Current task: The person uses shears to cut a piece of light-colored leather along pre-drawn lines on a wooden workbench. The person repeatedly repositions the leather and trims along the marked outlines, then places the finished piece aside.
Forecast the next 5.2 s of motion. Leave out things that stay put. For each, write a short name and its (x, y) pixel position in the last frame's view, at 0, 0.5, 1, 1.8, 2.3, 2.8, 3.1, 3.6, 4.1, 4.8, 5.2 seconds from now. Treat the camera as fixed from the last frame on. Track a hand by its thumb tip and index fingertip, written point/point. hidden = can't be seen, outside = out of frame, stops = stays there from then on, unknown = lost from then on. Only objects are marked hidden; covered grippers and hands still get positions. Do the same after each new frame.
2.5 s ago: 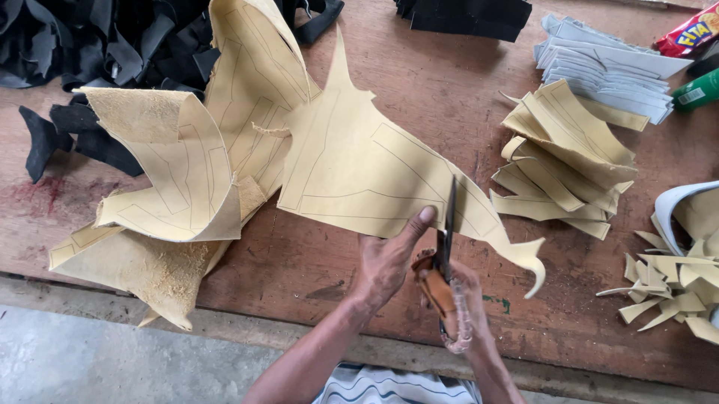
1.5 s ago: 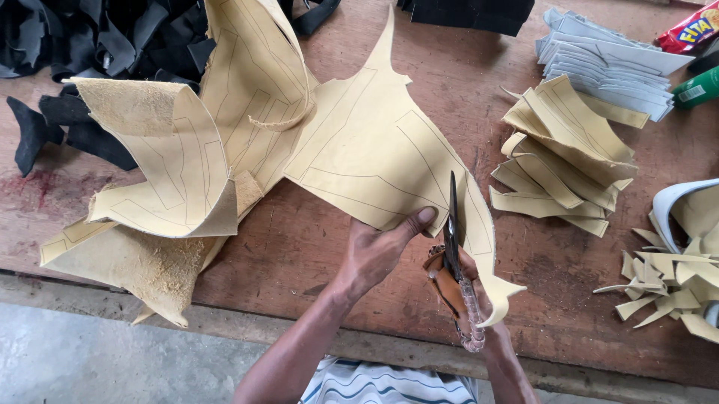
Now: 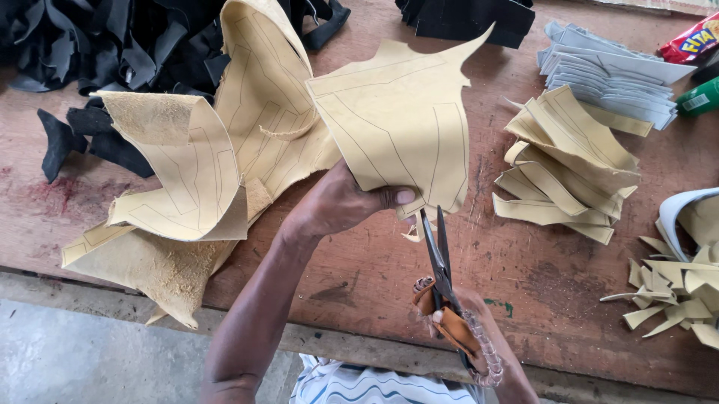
shears with wrapped handles: (444, 286) (443, 286) (447, 279) (451, 277) (449, 276) (448, 277) (443, 280) (440, 279) (445, 272) (441, 272) (440, 273)
tan leather piece with pointed tip: (399, 123) (407, 125) (420, 120) (428, 140) (428, 138) (428, 136) (420, 143) (452, 116) (472, 173) (465, 176) (448, 152)
left hand: (412, 203)/(415, 175) (416, 214)/(419, 187) (420, 229)/(427, 207) (424, 227)/(431, 210) (424, 229)/(432, 204) (422, 223)/(431, 203) (418, 226)/(420, 169) (412, 204)/(418, 175) (419, 210)/(434, 157) (394, 144)/(415, 129) (422, 207)/(427, 135)
right hand: (430, 315)/(429, 316) (427, 308)/(422, 303) (432, 303)/(426, 291) (433, 285)/(429, 288) (438, 289)/(428, 289) (433, 290)/(427, 292) (426, 291)/(429, 305) (420, 286)/(418, 289) (428, 277)/(421, 285) (422, 282)/(415, 286) (429, 284)/(417, 282)

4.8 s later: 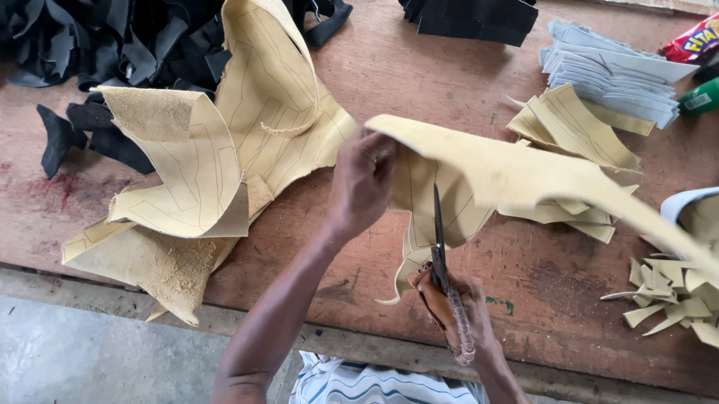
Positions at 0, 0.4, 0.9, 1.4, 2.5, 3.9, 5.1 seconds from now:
shears with wrapped handles: (442, 270) (440, 272) (449, 274) (450, 273) (448, 273) (459, 275) (460, 280)
tan leather piece with pointed tip: (466, 174) (450, 150) (476, 119) (476, 119) (479, 127) (485, 130) (498, 140)
left hand: (396, 141)/(416, 127) (424, 204)/(429, 133) (431, 210)/(434, 127) (428, 205)/(428, 124) (428, 202)/(433, 138) (434, 207)/(425, 130) (440, 221)/(433, 148)
right hand: (423, 280)/(416, 284) (429, 282)/(417, 280) (430, 281)/(423, 283) (432, 277)/(424, 278) (425, 273)/(420, 280) (431, 263)/(423, 267) (428, 262)/(421, 257)

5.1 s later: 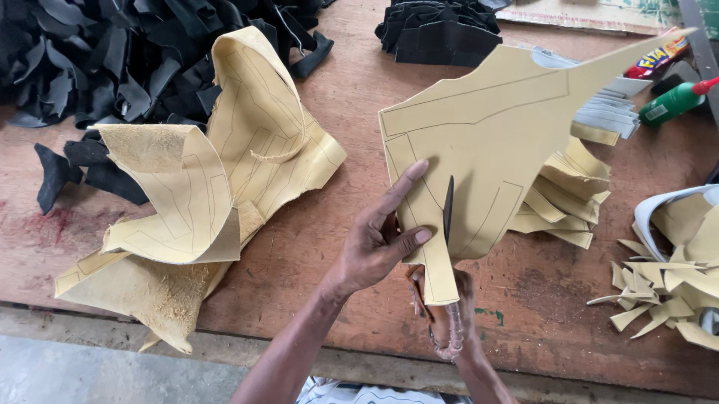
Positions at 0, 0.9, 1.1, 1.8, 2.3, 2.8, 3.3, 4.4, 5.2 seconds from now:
shears with wrapped handles: (453, 294) (434, 279) (437, 271) (439, 264) (443, 263) (443, 264) (442, 266) (441, 261) (436, 268)
tan leather piece with pointed tip: (474, 157) (473, 176) (496, 175) (492, 176) (493, 170) (491, 166) (483, 168) (477, 170) (468, 174)
left hand: (426, 236)/(414, 167) (410, 208)/(433, 155) (414, 216)/(428, 151) (417, 221)/(424, 157) (420, 223)/(421, 150) (421, 223)/(419, 154) (423, 221)/(417, 156) (427, 232)/(417, 162) (420, 217)/(416, 172)
right hand: (420, 278)/(413, 273) (424, 295)/(405, 307) (422, 281)/(413, 295) (423, 277)/(419, 277) (425, 274)/(422, 283) (426, 273)/(421, 276) (429, 276)/(423, 278) (418, 265)/(416, 270) (426, 284)/(412, 279)

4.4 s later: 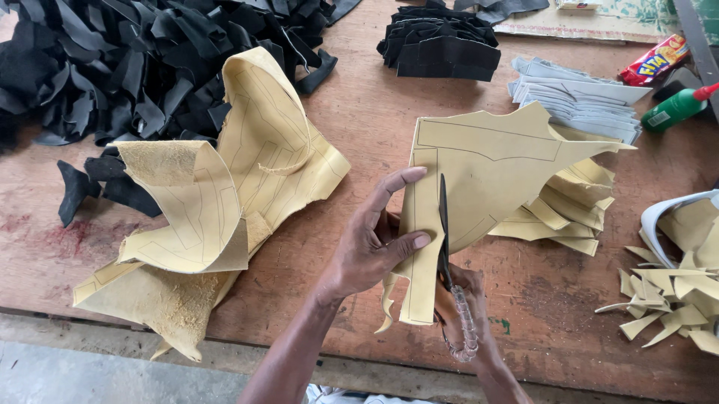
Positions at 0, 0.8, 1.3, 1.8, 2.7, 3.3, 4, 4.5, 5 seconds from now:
tan leather piece with pointed tip: (477, 180) (469, 183) (464, 186) (462, 185) (462, 189) (440, 192) (462, 195) (461, 197) (455, 197)
left hand: (430, 240)/(418, 172) (422, 225)/(418, 182) (421, 231)/(411, 184) (423, 232)/(411, 184) (426, 247)/(419, 199) (410, 188)/(404, 188) (427, 195)/(421, 198) (428, 200)/(426, 206) (426, 208)/(425, 213)
right hand: (423, 274)/(422, 279) (431, 293)/(418, 288) (427, 282)/(414, 274) (429, 282)/(418, 275) (422, 274)/(413, 274) (415, 290)/(415, 293) (418, 265)/(417, 264) (423, 274)/(423, 276) (427, 260)/(423, 270)

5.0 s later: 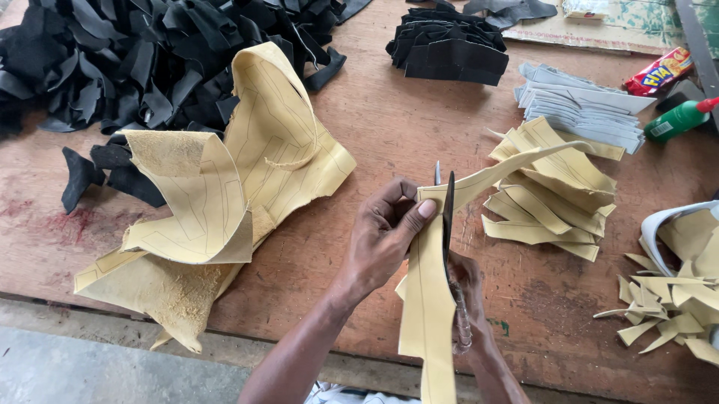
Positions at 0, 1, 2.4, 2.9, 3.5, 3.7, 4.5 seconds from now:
shears with wrapped handles: (451, 267) (500, 315) (439, 275) stops
tan leather piece with pointed tip: (461, 198) (393, 234) (407, 145) (406, 142) (406, 143) (404, 145) (415, 154)
cut tan leather strip: hidden (397, 291) (530, 230) stops
left hand: (432, 207)/(430, 212) (351, 257)/(360, 237) (410, 214)/(397, 162) (410, 210)/(403, 164) (413, 214)/(402, 162) (413, 215)/(392, 152) (413, 208)/(412, 185)
right hand: (428, 260)/(423, 270) (483, 336)/(481, 341) (427, 288)/(419, 287) (464, 308)/(418, 289) (442, 291)/(422, 285) (438, 291)/(421, 288) (419, 281)/(415, 284)

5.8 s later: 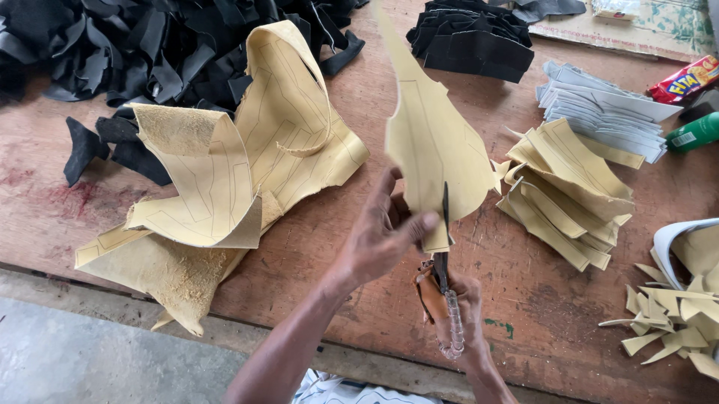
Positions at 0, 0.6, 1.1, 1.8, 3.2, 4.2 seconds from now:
shears with wrapped handles: (442, 269) (444, 270) (442, 270) (441, 281) (458, 286) (453, 276)
tan leather piece with pointed tip: (436, 151) (441, 149) (438, 150) (440, 159) (448, 170) (458, 173)
left hand: (433, 216)/(411, 162) (440, 244)/(435, 206) (436, 238)/(415, 199) (429, 201)/(422, 174) (434, 207)/(436, 197) (435, 210)/(448, 212)
right hand: (433, 283)/(421, 289) (430, 278)/(420, 286) (429, 281)/(431, 300) (421, 282)/(416, 286) (430, 274)/(421, 275) (442, 289)/(420, 278)

